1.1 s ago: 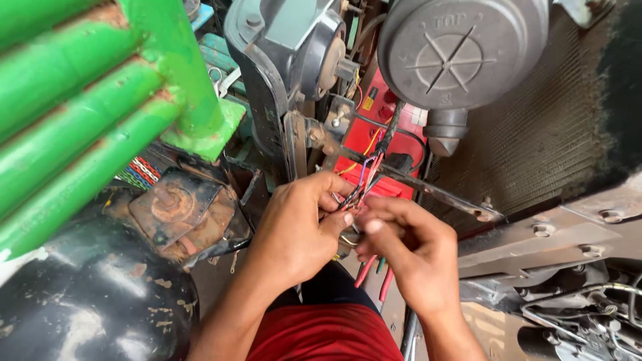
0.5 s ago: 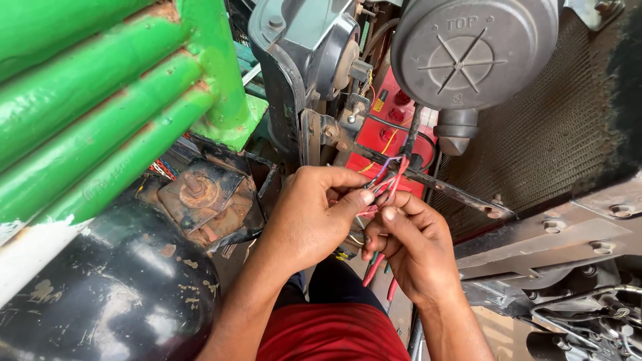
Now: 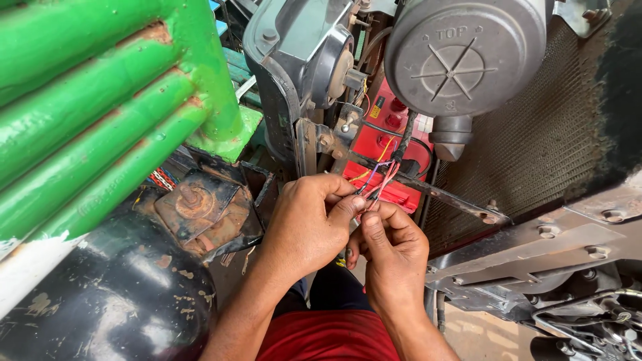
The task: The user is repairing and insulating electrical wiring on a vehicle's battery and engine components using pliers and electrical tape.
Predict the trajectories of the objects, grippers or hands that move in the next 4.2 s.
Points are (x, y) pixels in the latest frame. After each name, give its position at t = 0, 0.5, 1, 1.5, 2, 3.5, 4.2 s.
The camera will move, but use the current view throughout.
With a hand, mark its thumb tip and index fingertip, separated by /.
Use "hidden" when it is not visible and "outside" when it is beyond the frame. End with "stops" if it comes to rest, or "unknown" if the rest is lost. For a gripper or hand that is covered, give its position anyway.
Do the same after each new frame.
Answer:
left hand: (359, 199)/(357, 203) (363, 198)/(358, 217) (361, 187)/(353, 204) (397, 253)/(351, 204) unknown
right hand: (373, 213)/(359, 211) (387, 207)/(380, 229) (394, 219)/(362, 229) (335, 289)/(328, 299) (303, 325)/(302, 331) (417, 197)/(429, 198) (414, 192)/(420, 185)

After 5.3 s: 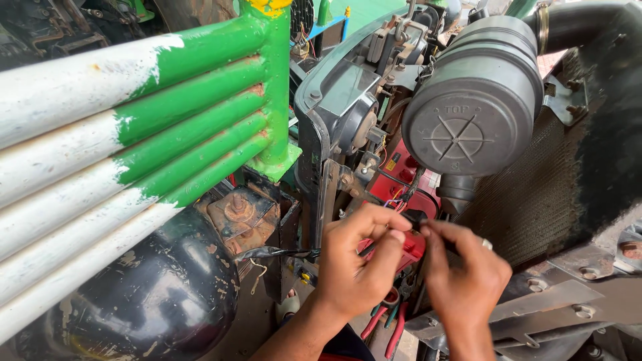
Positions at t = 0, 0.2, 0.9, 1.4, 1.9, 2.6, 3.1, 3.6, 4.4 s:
multicolored wire harness: (393, 204) (393, 204) (393, 204) (393, 204) (393, 204) (388, 218) (384, 213) stops
left hand: (400, 234)/(405, 230) (374, 258)/(380, 259) (350, 260)/(360, 260) (353, 264)/(354, 253) (358, 275)/(363, 272) (378, 229)/(372, 224) (373, 218)/(370, 207) (366, 206)/(356, 214) (369, 203)/(359, 216)
right hand: (425, 228)/(429, 224) (408, 245)/(409, 234) (593, 243)/(594, 235) (421, 237)/(424, 237) (399, 235)/(388, 236) (385, 238)/(374, 248) (383, 237)/(370, 243) (386, 235)/(377, 240) (399, 276)/(422, 226)

